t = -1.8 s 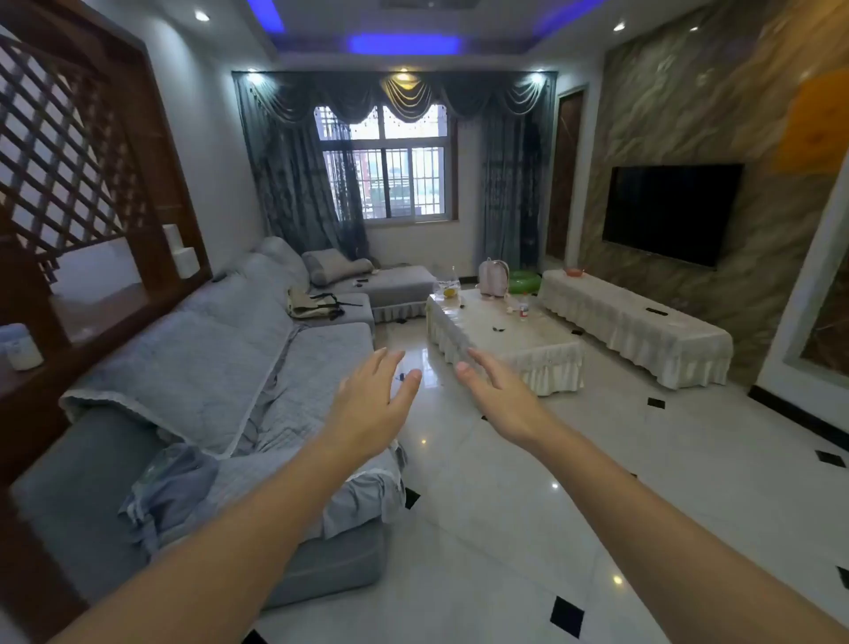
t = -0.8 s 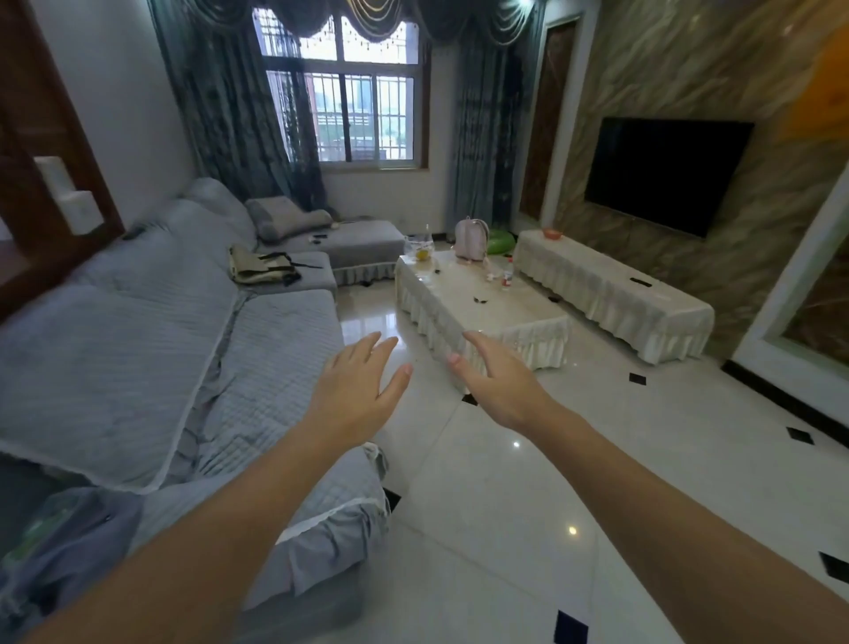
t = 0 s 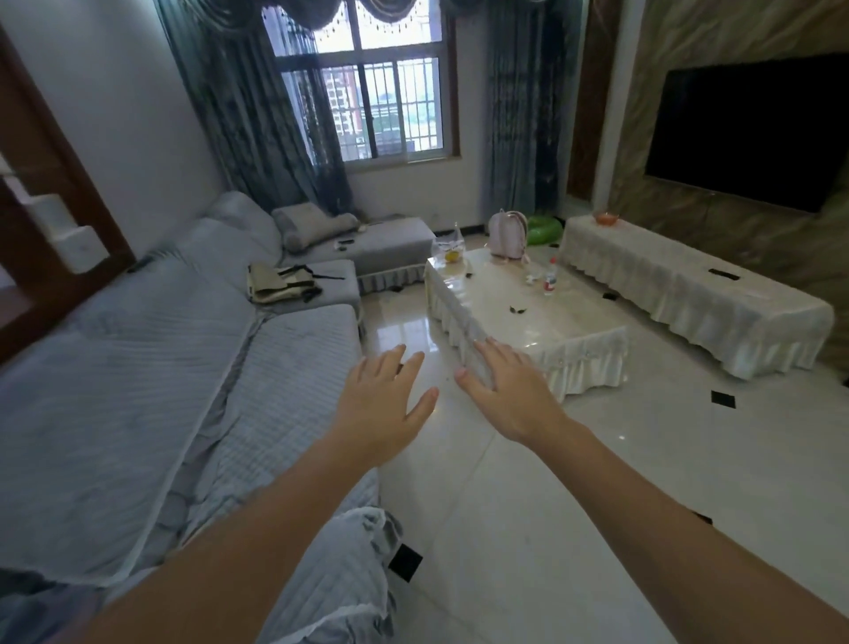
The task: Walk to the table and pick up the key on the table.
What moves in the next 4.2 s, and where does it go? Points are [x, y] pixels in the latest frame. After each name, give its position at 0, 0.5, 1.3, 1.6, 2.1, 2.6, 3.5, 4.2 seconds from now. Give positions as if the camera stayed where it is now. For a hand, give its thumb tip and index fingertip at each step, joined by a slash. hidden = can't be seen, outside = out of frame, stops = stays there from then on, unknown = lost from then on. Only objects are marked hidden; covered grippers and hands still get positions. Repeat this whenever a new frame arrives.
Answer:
left hand: [430, 386]/[417, 349] [428, 300]/[421, 287] [434, 243]/[427, 236] [414, 234]/[405, 229] [405, 212]/[401, 210] [425, 205]/[421, 204] [446, 193]/[447, 192] [486, 193]/[491, 192]
right hand: [458, 367]/[476, 337] [454, 295]/[470, 280] [448, 242]/[457, 236] [426, 231]/[433, 225] [415, 213]/[423, 209] [434, 206]/[442, 205] [457, 194]/[467, 194] [495, 194]/[507, 197]

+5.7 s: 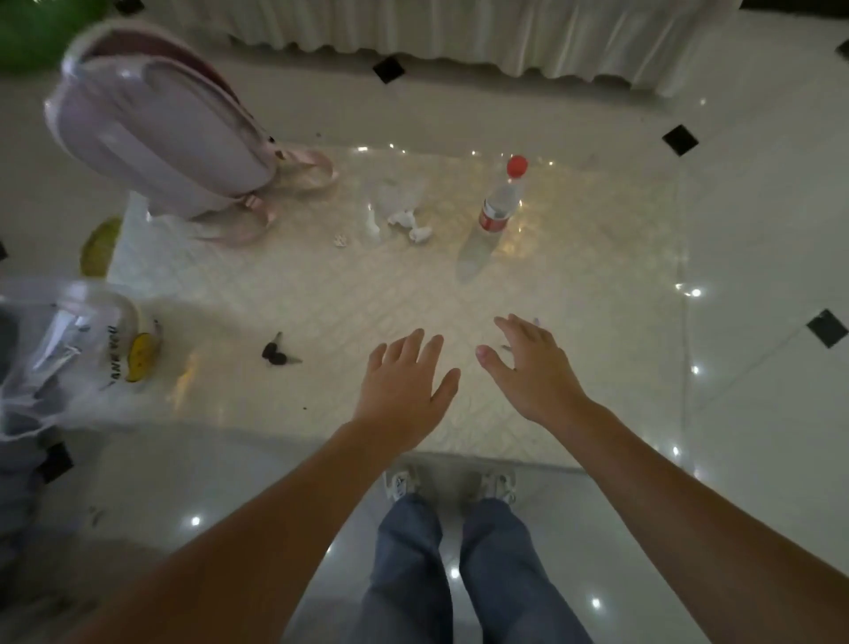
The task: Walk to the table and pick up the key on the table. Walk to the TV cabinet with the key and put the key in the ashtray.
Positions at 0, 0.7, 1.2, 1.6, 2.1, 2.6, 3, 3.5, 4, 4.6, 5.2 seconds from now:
bunch of black-headed keys: [531, 344] [531, 344] [525, 345] [501, 371] [470, 377] [414, 347] [354, 339] [328, 339] [322, 343] [331, 357] [369, 357]
bunch of black-headed keys: [276, 353] [276, 353] [276, 353] [276, 353] [276, 353] [276, 353] [276, 353] [279, 349] [288, 365] [299, 385] [347, 375]
left hand: [455, 366]/[435, 330] [456, 392]/[447, 369] [461, 393]/[452, 369] [466, 398]/[456, 375] [442, 392]/[431, 369] [371, 372]/[355, 350] [307, 368]/[289, 345] [284, 365]/[277, 336] [286, 372]/[290, 350] [281, 387]/[290, 379] [338, 382]/[329, 383]
right hand: [479, 342]/[497, 315] [494, 384]/[506, 363] [508, 360]/[522, 333] [505, 382]/[506, 363] [479, 375]/[474, 369] [415, 352]/[408, 346] [348, 342]/[341, 338] [320, 342]/[313, 338] [318, 345]/[310, 341] [328, 358]/[318, 355] [367, 361]/[358, 356]

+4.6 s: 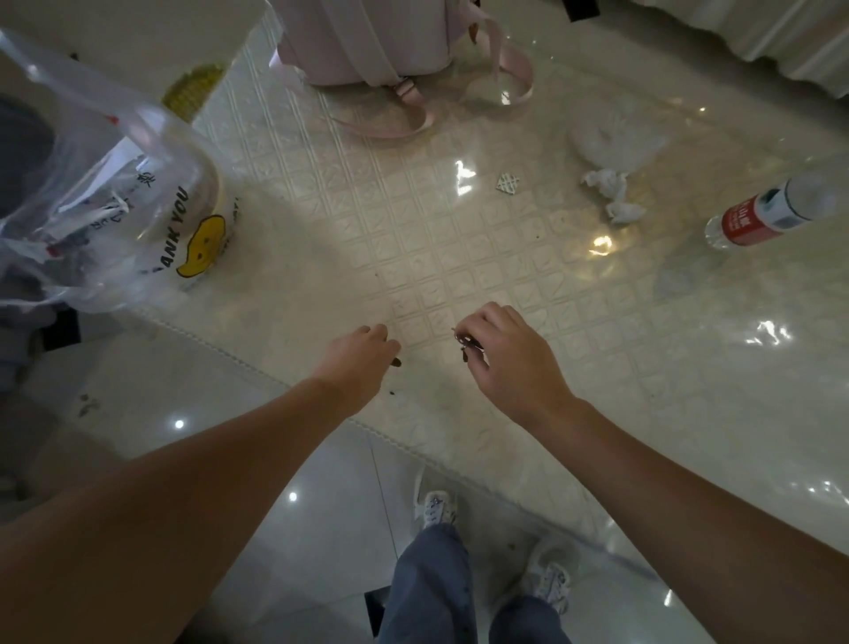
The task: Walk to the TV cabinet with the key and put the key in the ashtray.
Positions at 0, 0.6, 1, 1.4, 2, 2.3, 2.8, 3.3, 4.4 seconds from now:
bunch of black-headed keys: [470, 344] [561, 379] outside hidden hidden hidden hidden hidden hidden
bunch of black-headed keys: [394, 361] [496, 382] [747, 410] hidden hidden hidden hidden hidden hidden
left hand: [378, 358]/[390, 349] [496, 394]/[477, 389] [817, 458]/[783, 429] unknown
right hand: [472, 346]/[462, 338] [559, 380]/[549, 368] outside unknown

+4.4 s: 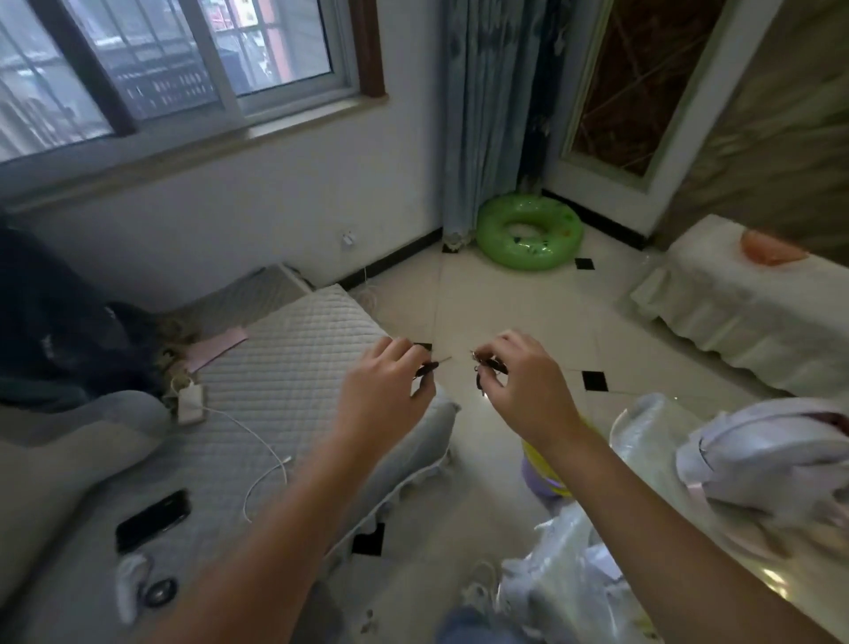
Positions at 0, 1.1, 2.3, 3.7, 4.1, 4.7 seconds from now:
bunch of black-headed keys: [487, 367] [542, 229] [611, 181] [665, 127] [714, 107] [769, 103]
bunch of black-headed keys: [427, 368] [500, 224] [583, 174] [646, 121] [694, 103] [755, 99]
left hand: [426, 368]/[423, 361] [498, 225]/[496, 223] [580, 174]/[580, 174] [644, 121]/[644, 120] [693, 103]/[693, 103] [754, 98]/[753, 99]
right hand: [484, 368]/[476, 358] [539, 232]/[535, 224] [608, 180]/[607, 175] [663, 128]/[664, 124] [711, 107]/[713, 104] [768, 101]/[771, 100]

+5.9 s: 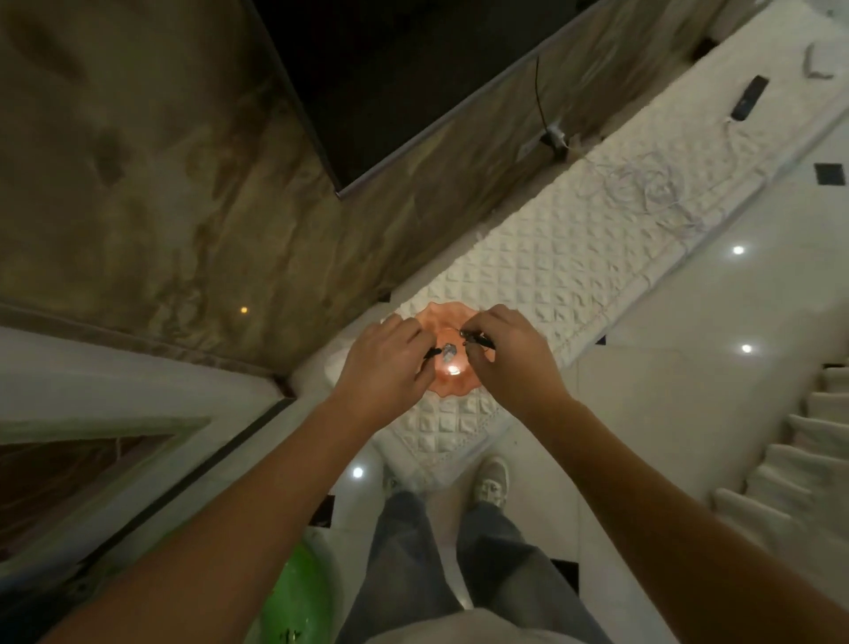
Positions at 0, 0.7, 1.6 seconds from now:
bunch of black-headed keys: [476, 340] [460, 365] [459, 369]
left hand: [430, 355]/[423, 351] [429, 370]/[426, 365] [444, 370]/[440, 364]
right hand: [473, 340]/[464, 331] [455, 365]/[452, 360] [458, 368]/[452, 362]

